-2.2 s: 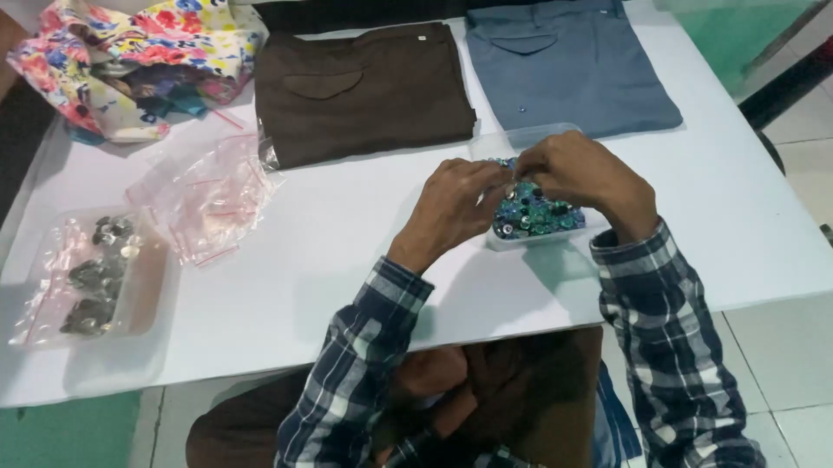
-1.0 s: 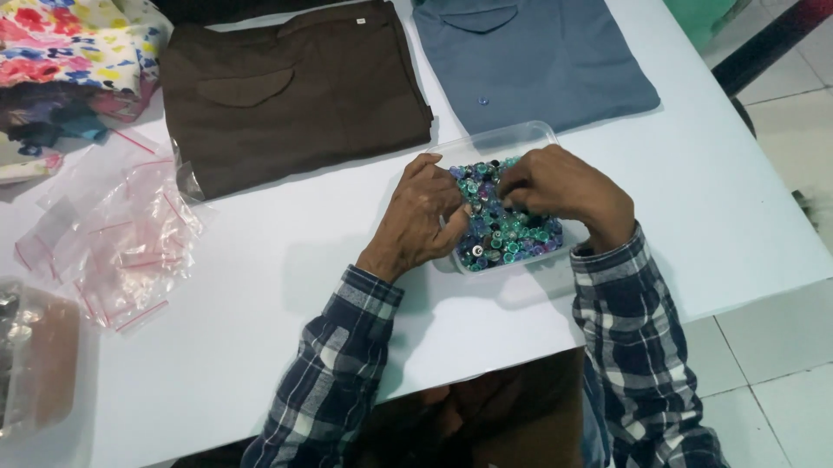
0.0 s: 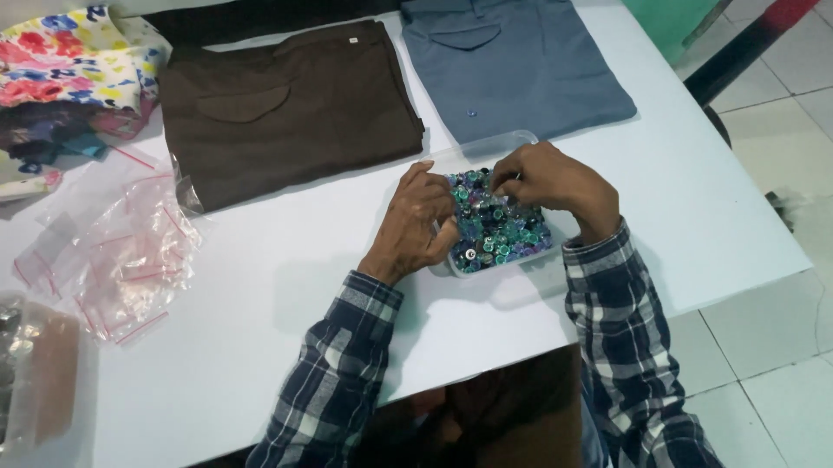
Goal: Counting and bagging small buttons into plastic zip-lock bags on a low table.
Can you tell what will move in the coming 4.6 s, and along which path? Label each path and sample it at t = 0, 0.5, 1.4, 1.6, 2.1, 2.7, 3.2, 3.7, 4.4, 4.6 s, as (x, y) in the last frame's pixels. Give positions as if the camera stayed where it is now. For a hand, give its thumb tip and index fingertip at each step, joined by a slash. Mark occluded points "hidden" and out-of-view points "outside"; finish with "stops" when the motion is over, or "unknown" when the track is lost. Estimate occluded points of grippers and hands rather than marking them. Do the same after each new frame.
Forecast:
left hand: (453, 219)/(447, 226) (454, 218)/(449, 227) (446, 224)/(445, 226) (447, 219)/(452, 216) (468, 224)/(478, 198) (471, 221)/(479, 208) (473, 218)/(479, 205) (472, 219)/(476, 209) (468, 219)/(474, 214) (467, 224)/(472, 216)
right hand: (505, 192)/(494, 186) (497, 202)/(489, 196) (491, 249)/(480, 234) (497, 227)/(488, 217) (495, 213)/(475, 198) (512, 245)/(498, 237) (539, 229)/(528, 224) (521, 217)/(515, 214) (546, 238)/(528, 229) (519, 234)/(508, 221)

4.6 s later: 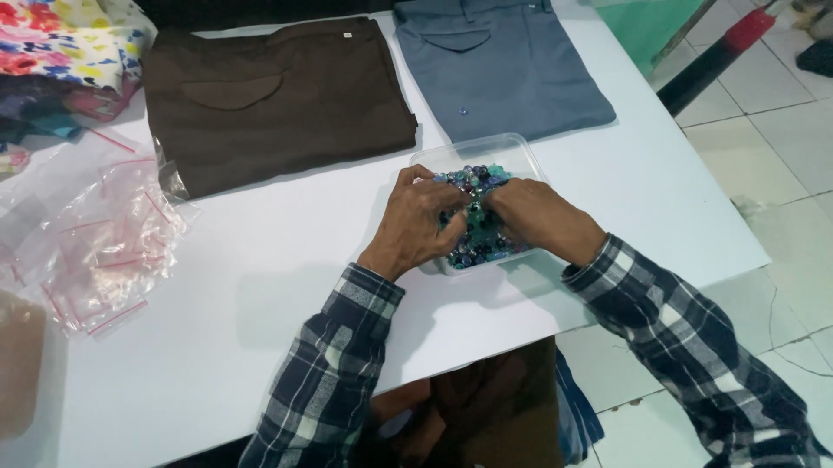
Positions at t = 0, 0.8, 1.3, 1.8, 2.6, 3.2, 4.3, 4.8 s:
left hand: (462, 211)/(466, 205) (464, 211)/(469, 199) (471, 212)/(469, 207) (466, 214)/(464, 215) (473, 209)/(476, 189) (473, 195)/(478, 185) (279, 248)/(283, 242) (280, 249)/(287, 239)
right hand: (508, 224)/(497, 212) (507, 193)/(490, 179) (526, 195)/(504, 193) (520, 199)/(515, 198) (497, 204)/(483, 192) (508, 182)/(499, 172) (308, 245)/(304, 238) (311, 246)/(302, 236)

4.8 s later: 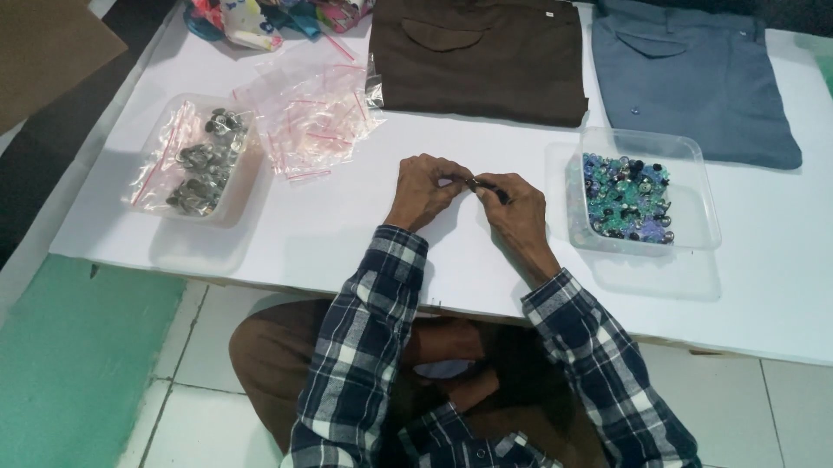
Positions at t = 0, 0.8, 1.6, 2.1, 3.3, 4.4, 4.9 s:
dark brown round button: (469, 182) (471, 180) (479, 182) (479, 181) (464, 191) (477, 202) (479, 200)
dark brown round button: (475, 183) (477, 182) (487, 181) (485, 185) (469, 193) (488, 201) (487, 200)
left hand: (460, 184)/(472, 177) (465, 182)/(472, 174) (470, 184)/(477, 178) (469, 185)/(476, 176) (475, 194)/(481, 186) (481, 201)/(491, 193) (489, 197)/(485, 182)
right hand: (484, 192)/(479, 180) (485, 188)/(481, 178) (496, 186)/(494, 177) (493, 190)/(491, 183) (487, 195)/(481, 187) (503, 200)/(499, 191) (548, 213)/(547, 202)

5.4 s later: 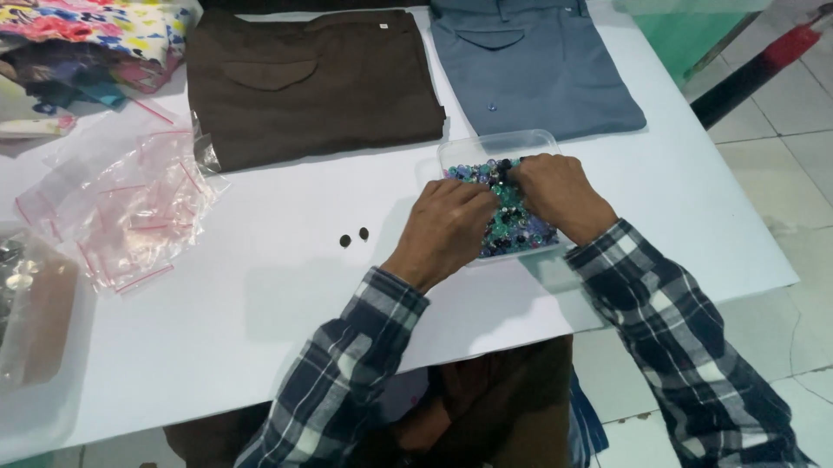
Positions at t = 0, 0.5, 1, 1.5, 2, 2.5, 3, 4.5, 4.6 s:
dark brown round button: hidden hidden hidden hidden hidden hidden (340, 257) (358, 242) (358, 242)
dark brown round button: hidden hidden hidden hidden hidden hidden (351, 252) (372, 240) (372, 240)
left hand: (487, 216)/(498, 202) (486, 205)/(503, 198) (489, 213)/(496, 207) (499, 209)/(503, 195) (505, 191)/(514, 173) (504, 190)/(506, 175) (329, 265)/(334, 254) (476, 220)/(484, 205) (510, 200)/(526, 192)
right hand: (533, 190)/(526, 184) (560, 185)/(536, 184) (550, 186)/(524, 175) (537, 187)/(536, 185) (538, 186)/(520, 173) (528, 185)/(515, 170) (365, 252)/(352, 245) (541, 191)/(530, 185) (562, 213)/(551, 210)

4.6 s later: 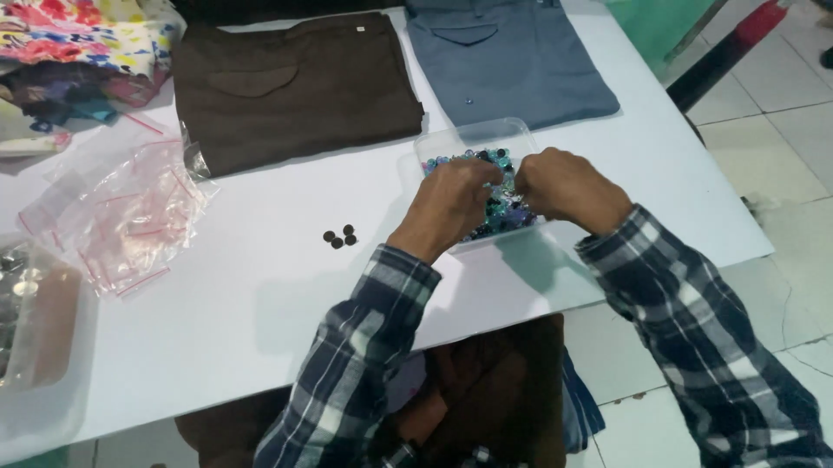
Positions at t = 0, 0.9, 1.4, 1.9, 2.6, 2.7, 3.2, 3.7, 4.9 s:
left hand: (485, 189)/(500, 180) (490, 185)/(500, 162) (488, 173)/(503, 157) (491, 178)/(502, 161) (472, 175)/(489, 157) (473, 175)/(487, 158) (481, 179)/(491, 158) (486, 182)/(496, 172) (487, 166)/(500, 150)
right hand: (537, 200)/(526, 197) (513, 169)/(510, 169) (516, 170)/(508, 174) (515, 171)/(504, 175) (517, 182)/(513, 177) (518, 186)/(516, 182) (518, 172)/(504, 160) (512, 176)/(496, 161) (512, 168)/(508, 157)

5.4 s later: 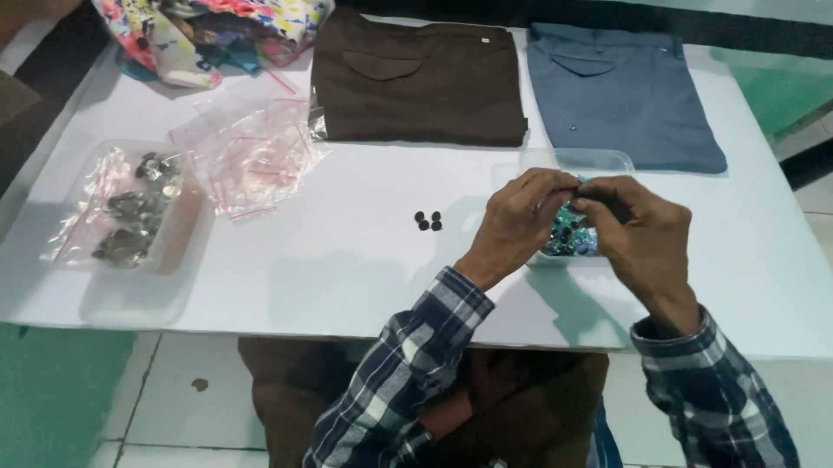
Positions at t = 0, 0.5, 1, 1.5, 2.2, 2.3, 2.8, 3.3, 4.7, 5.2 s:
left hand: (566, 200)/(573, 186) (415, 250)/(420, 243) (416, 248)/(420, 237) (418, 247)/(419, 236) (429, 252)/(425, 237) (442, 251)/(436, 237) (582, 237)/(589, 239) (584, 232)/(590, 228) (631, 223)/(632, 209) (433, 260)/(437, 251)
right hand: (582, 208)/(583, 186) (444, 246)/(439, 242) (446, 243)/(444, 231) (444, 244)/(448, 228) (455, 244)/(459, 226) (470, 252)/(473, 235) (630, 234)/(621, 227) (636, 215)/(632, 214) (653, 198)/(653, 187) (468, 248)/(465, 238)

